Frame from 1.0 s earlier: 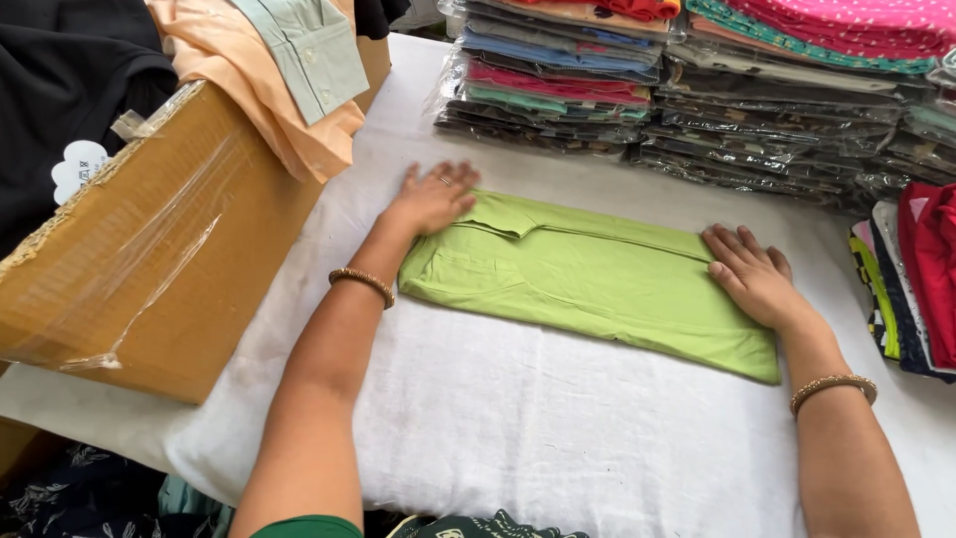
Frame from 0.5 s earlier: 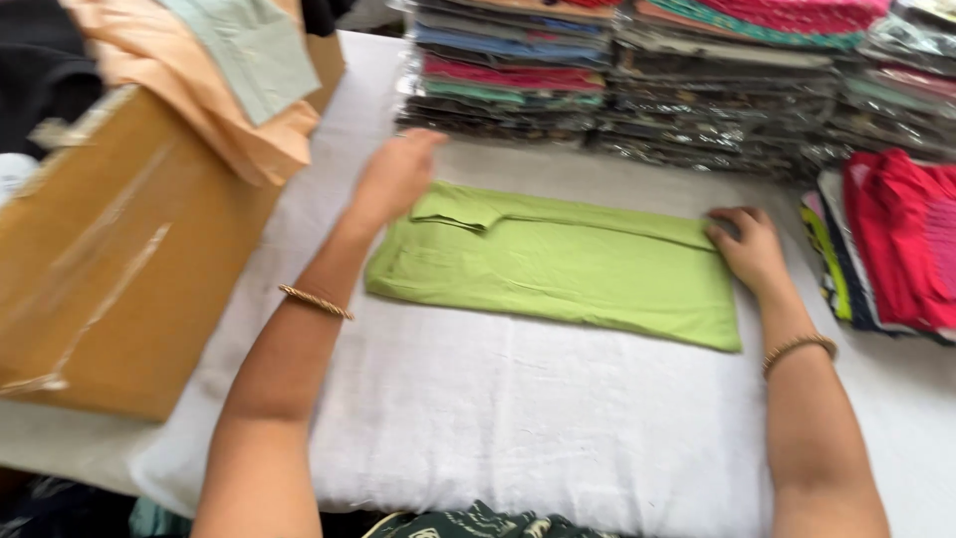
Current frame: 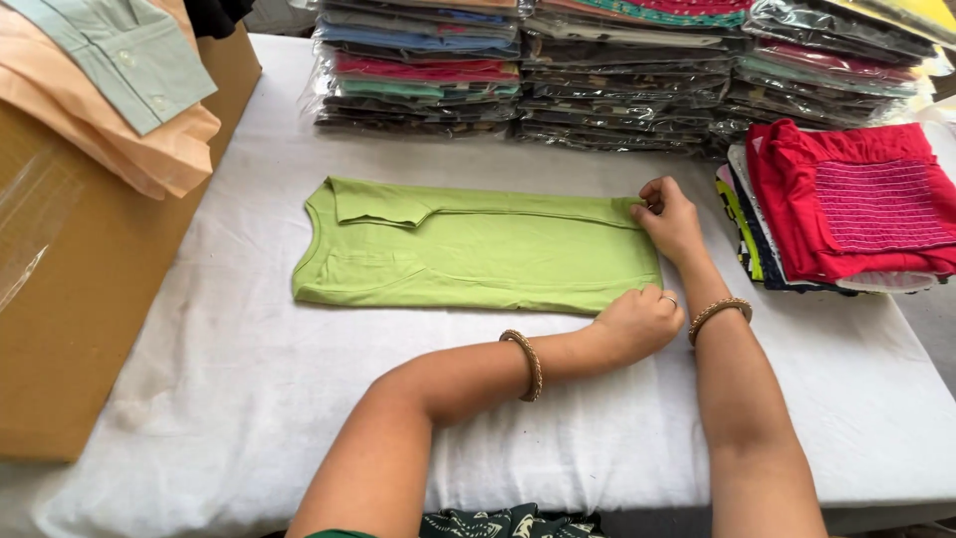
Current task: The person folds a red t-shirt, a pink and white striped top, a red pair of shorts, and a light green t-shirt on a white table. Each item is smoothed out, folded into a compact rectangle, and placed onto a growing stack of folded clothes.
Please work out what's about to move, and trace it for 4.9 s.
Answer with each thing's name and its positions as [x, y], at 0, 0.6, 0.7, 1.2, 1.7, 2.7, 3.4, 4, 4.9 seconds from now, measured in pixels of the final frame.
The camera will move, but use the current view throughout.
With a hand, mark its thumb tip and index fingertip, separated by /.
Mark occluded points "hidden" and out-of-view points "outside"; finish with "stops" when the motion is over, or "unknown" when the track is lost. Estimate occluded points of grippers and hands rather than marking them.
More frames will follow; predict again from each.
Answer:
light green t-shirt: [478, 248] [483, 251] [480, 250] [480, 247] [403, 244] [376, 210] [524, 201] [513, 269] [514, 274]
left hand: [660, 325]/[659, 319] [646, 323]/[656, 301] [666, 336]/[664, 306] [651, 303]/[669, 294] [376, 282]/[378, 276] [281, 227]/[269, 217] [454, 204]/[463, 207] [504, 215]/[500, 182] [455, 178]/[464, 169]
right hand: [633, 205]/[645, 193] [622, 203]/[621, 194] [632, 206]/[634, 194] [637, 203]/[635, 190] [429, 150]/[413, 142] [430, 121]/[429, 101] [614, 245]/[605, 221] [524, 222]/[531, 186] [577, 202]/[570, 181]

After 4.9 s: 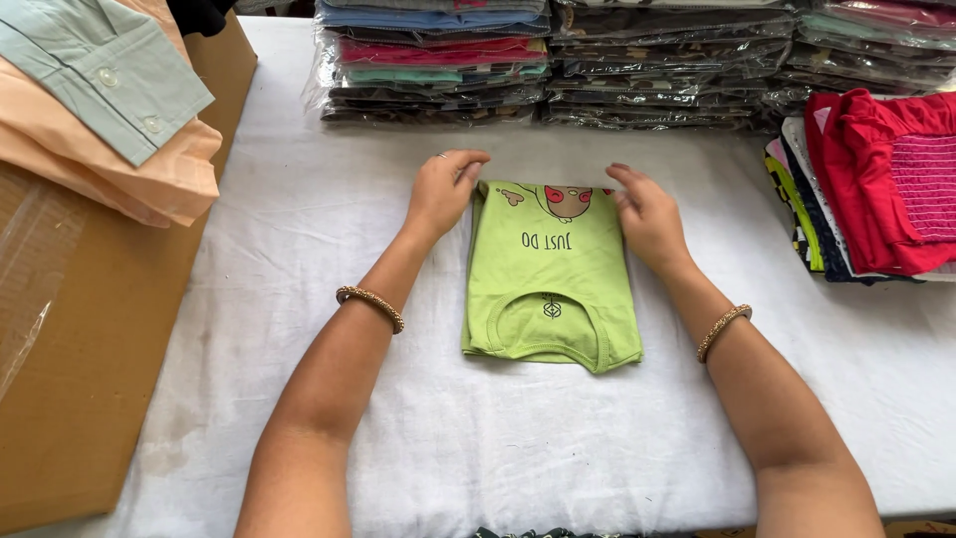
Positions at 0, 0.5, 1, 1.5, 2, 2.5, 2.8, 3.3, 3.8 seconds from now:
light green t-shirt: [550, 272] [552, 267] [552, 273] [685, 284] outside [931, 366] [934, 379] [947, 398] [947, 398]
left hand: [483, 171]/[492, 160] [520, 224]/[517, 182] [480, 336]/[502, 321] [610, 239]/[628, 237] outside [838, 444]/[862, 444] [844, 467]/[874, 466] outside [327, 31]/outside
right hand: [618, 192]/[610, 168] [591, 214]/[597, 169] [622, 362]/[615, 338] [809, 301]/[827, 279] outside outside outside [852, 308]/[868, 277] [658, 294]/[643, 261]

